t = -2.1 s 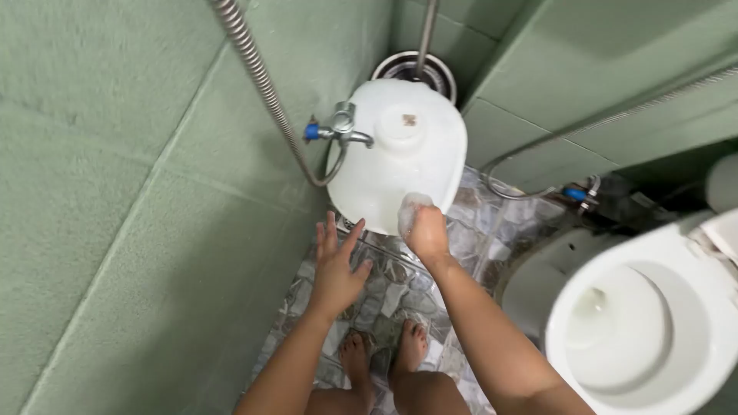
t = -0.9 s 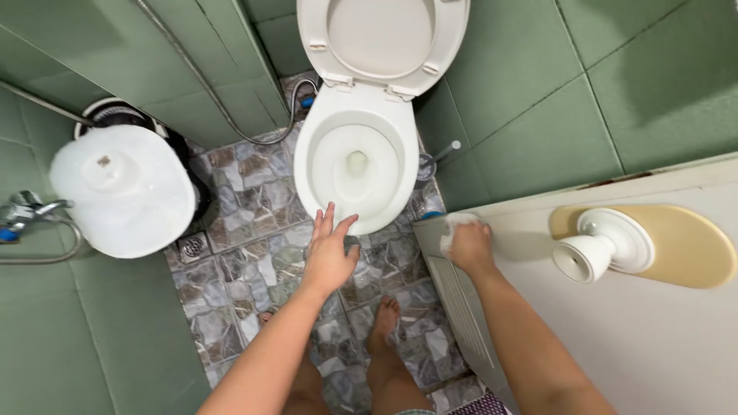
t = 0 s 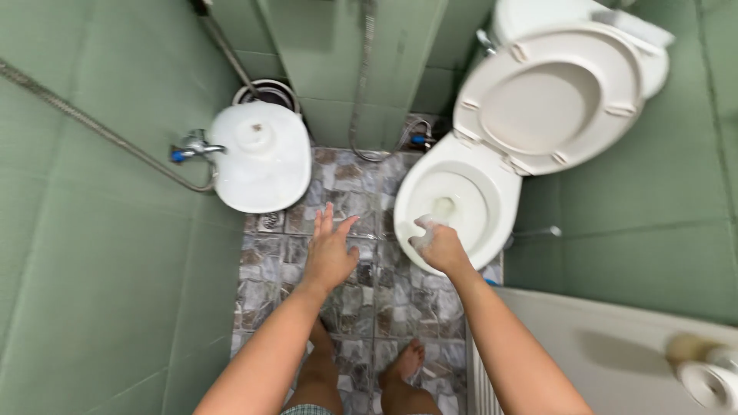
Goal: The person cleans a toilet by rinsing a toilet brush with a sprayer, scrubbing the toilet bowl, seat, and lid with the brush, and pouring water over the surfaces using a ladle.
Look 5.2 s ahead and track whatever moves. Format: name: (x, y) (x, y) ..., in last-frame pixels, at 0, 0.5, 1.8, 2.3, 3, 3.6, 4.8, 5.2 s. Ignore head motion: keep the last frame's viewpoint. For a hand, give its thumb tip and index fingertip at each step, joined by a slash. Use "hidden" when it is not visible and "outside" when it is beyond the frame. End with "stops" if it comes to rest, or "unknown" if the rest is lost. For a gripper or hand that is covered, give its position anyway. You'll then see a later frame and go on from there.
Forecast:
grey toilet brush with white bristles: (530, 233) (530, 233) (522, 225) (572, 151) (283, 140) (163, 188) (142, 312) (121, 333)
chrome handheld bidet sprayer: hidden outside outside outside outside (236, 56) (234, 246) (219, 246)
left hand: (355, 251)/(354, 217) (243, 212)/(240, 181) (452, 206)/(457, 187) (470, 183)/(474, 179) (291, 166)/(295, 172) (173, 223)/(199, 218) (169, 358)/(159, 334) (137, 398)/(129, 366)
right hand: (414, 239)/(419, 223) (288, 194)/(296, 182) (535, 230)/(542, 227) (541, 164)/(553, 145) outside (210, 71)/(209, 55) (217, 275)/(226, 236) (203, 275)/(209, 247)

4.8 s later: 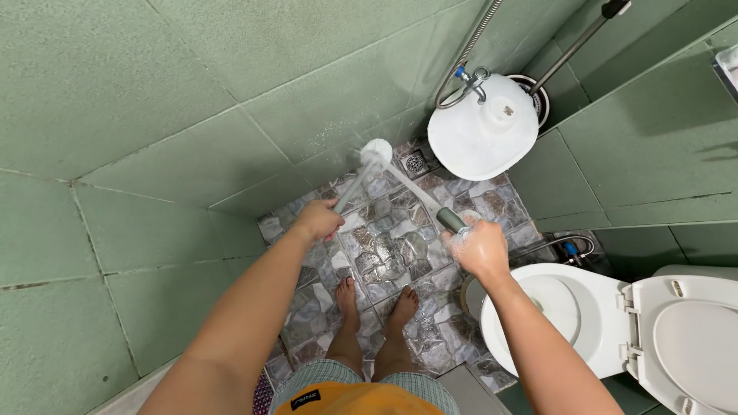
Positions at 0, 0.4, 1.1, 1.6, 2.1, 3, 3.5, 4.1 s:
grey toilet brush with white bristles: (355, 182) (344, 184) (353, 186) (365, 189) (376, 182) (396, 219) (470, 246) (525, 214)
chrome handheld bidet sprayer: (455, 225) (458, 219) (461, 227) (447, 238) (432, 262) (552, 263) outside outside
left hand: (340, 223)/(342, 200) (315, 227)/(323, 202) (321, 226)/(332, 202) (356, 220)/(353, 212) (369, 196)/(371, 199) (381, 222)/(385, 214) (457, 249)/(456, 240) (517, 231)/(510, 218)
right hand: (444, 235)/(465, 218) (445, 230)/(458, 217) (452, 236)/(462, 224) (437, 252)/(449, 240) (425, 274)/(432, 255) (542, 261)/(552, 254) outside (664, 190)/(679, 201)

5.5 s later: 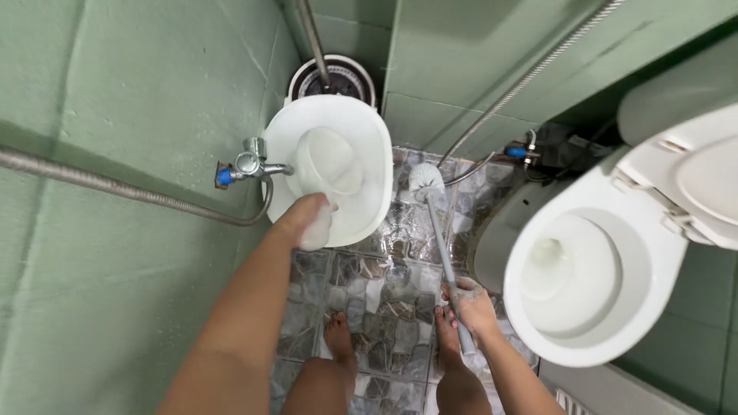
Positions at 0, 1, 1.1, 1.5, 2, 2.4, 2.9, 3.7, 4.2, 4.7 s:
grey toilet brush with white bristles: (442, 248) (594, 299) (579, 310) (599, 299) (597, 298) (577, 318) (549, 325) outside outside outside
white plastic ladle: (325, 171) (582, 243) (592, 245) (597, 243) (587, 247) (598, 259) (529, 308) outside outside outside
left hand: (324, 202)/(333, 211) (548, 287)/(520, 282) (556, 290)/(528, 279) (566, 292)/(541, 272) (563, 294)/(537, 278) (555, 305)/(533, 286) (498, 359)/(480, 338) outside outside outside
right hand: (444, 289)/(443, 291) (610, 370)/(603, 333) (613, 374)/(602, 336) (628, 367)/(614, 333) (628, 364)/(616, 324) (620, 379)/(605, 341) outside/(569, 375) outside outside outside

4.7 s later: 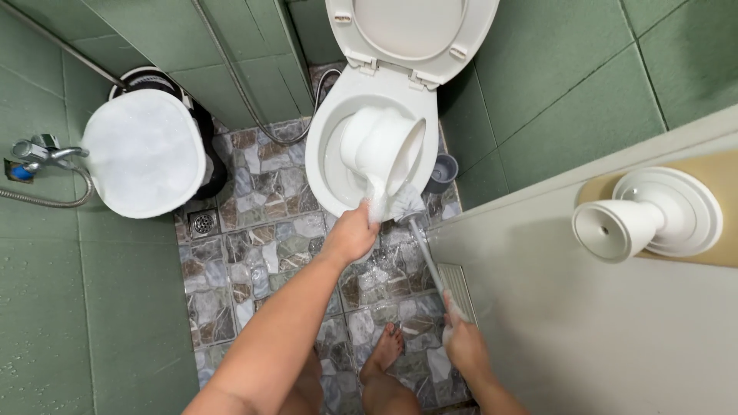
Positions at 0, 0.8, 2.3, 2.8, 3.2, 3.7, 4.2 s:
grey toilet brush with white bristles: (427, 256) (426, 183) (315, 145) (350, 127) (411, 140) (365, 154) (345, 160)
white plastic ladle: (382, 156) (393, 68) (135, 111) (278, 65) (327, 62) (345, 64) (258, 77)
left hand: (375, 220)/(367, 202) (363, 150)/(364, 131) (123, 145)/(138, 151) (275, 112)/(280, 110) (341, 114)/(334, 107) (343, 117)/(339, 103) (258, 130)/(256, 113)
right hand: (456, 313)/(449, 279) (427, 226)/(431, 199) (301, 195)/(319, 182) (357, 171)/(365, 152) (385, 196)/(397, 167) (377, 186)/(382, 162) (393, 206)/(380, 174)

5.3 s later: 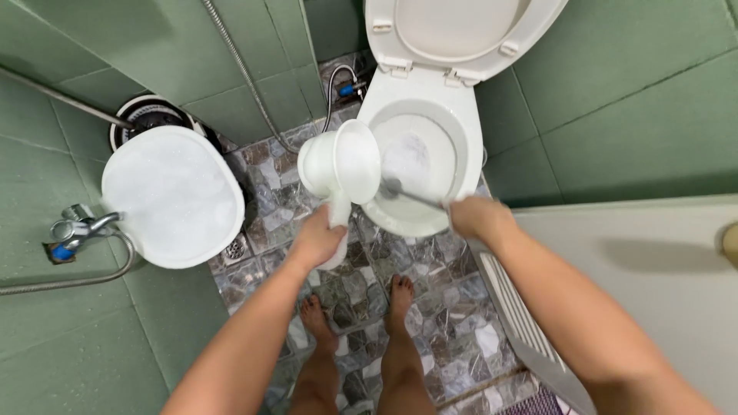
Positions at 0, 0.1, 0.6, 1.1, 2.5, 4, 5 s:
grey toilet brush with white bristles: (422, 201) (433, 143) (498, 124) (481, 233) (473, 279) (413, 153) (415, 147)
white plastic ladle: (340, 169) (353, 159) (414, 113) (420, 153) (377, 221) (308, 181) (309, 177)
left hand: (344, 227)/(336, 208) (357, 219)/(349, 200) (409, 190)/(401, 166) (427, 207)/(414, 188) (371, 279)/(364, 254) (321, 245)/(309, 223) (320, 243)/(309, 220)
right hand: (465, 216)/(458, 212) (472, 165)/(469, 168) (522, 158)/(517, 148) (515, 272)/(505, 257) (478, 353)/(482, 321) (463, 156)/(456, 154) (461, 161)/(457, 156)

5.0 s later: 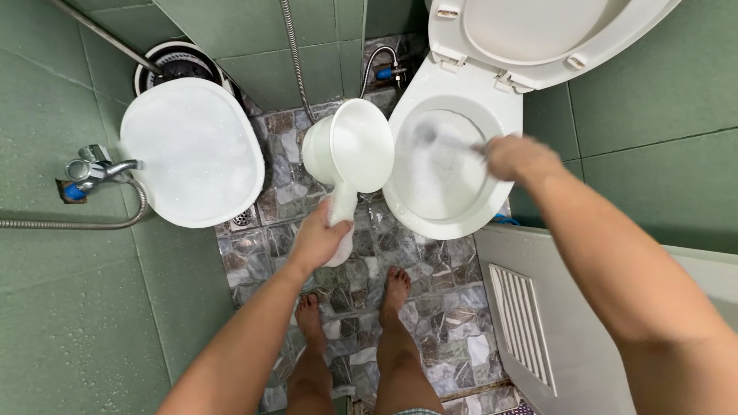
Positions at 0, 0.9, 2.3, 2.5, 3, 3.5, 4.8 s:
grey toilet brush with white bristles: (459, 144) (462, 205) (445, 305) (449, 309) (484, 305) (490, 284) (513, 203)
white plastic ladle: (348, 153) (355, 157) (374, 213) (368, 220) (373, 220) (418, 214) (439, 158)
left hand: (348, 223)/(339, 197) (353, 226)/(344, 201) (361, 273)/(358, 245) (356, 281)/(353, 253) (358, 284)/(355, 256) (396, 276)/(394, 248) (425, 219)/(418, 193)
right hand: (507, 167)/(501, 162) (505, 174)/(500, 170) (459, 386)/(465, 356) (449, 383)/(457, 354) (467, 372)/(478, 348) (468, 349)/(482, 331) (507, 255)/(518, 233)

